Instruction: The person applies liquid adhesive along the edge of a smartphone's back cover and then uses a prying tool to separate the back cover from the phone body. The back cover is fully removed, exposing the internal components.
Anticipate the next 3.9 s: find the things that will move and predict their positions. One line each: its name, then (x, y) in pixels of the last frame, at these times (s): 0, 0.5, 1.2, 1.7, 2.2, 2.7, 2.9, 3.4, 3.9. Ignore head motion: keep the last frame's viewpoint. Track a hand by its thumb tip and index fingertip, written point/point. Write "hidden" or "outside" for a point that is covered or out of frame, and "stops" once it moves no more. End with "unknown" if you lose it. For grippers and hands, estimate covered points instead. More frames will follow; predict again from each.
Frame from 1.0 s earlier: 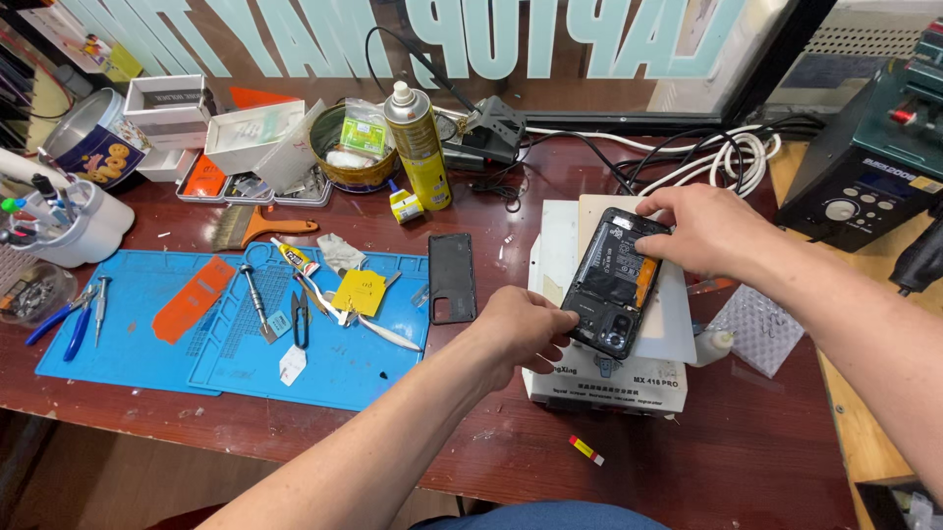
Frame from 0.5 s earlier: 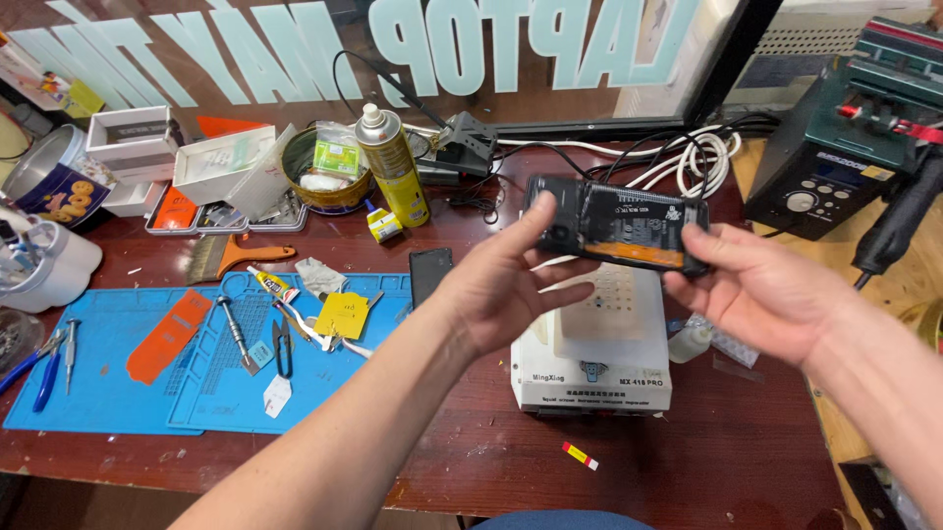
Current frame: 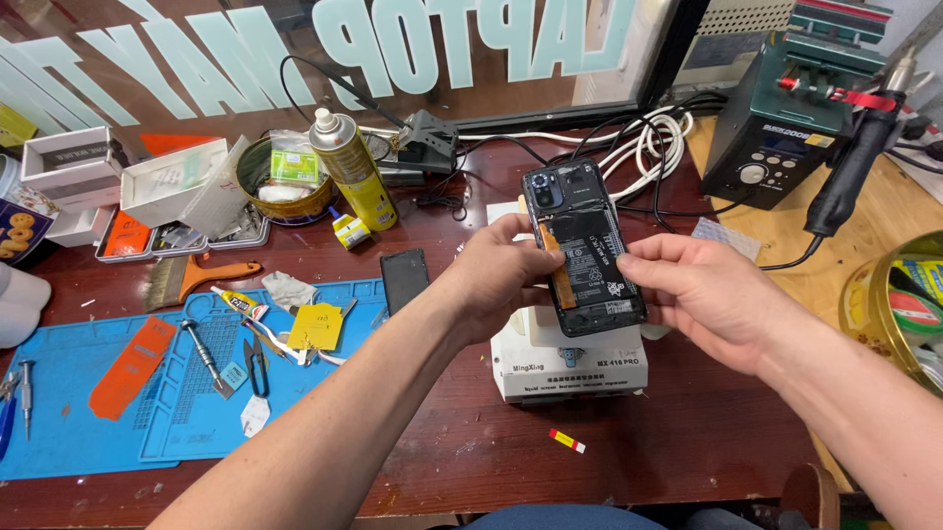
black smartphone with exposed internals: (584, 249) (575, 245) (570, 259) (567, 263) stops
left hand: (558, 254)/(556, 230) (551, 248)/(555, 222) (553, 261)/(526, 245) (534, 271)/(527, 269) (536, 276)/(520, 275) (536, 271)/(525, 278) (536, 276)/(529, 279) (560, 294)/(522, 275) (542, 297)/(525, 282)
right hand: (627, 259)/(616, 265) (622, 253)/(611, 260) (601, 275)/(605, 279) (600, 280)/(607, 285) (601, 277)/(607, 275) (582, 279)/(584, 259) (587, 279)/(598, 243) (589, 280)/(600, 248) (584, 281)/(593, 251)

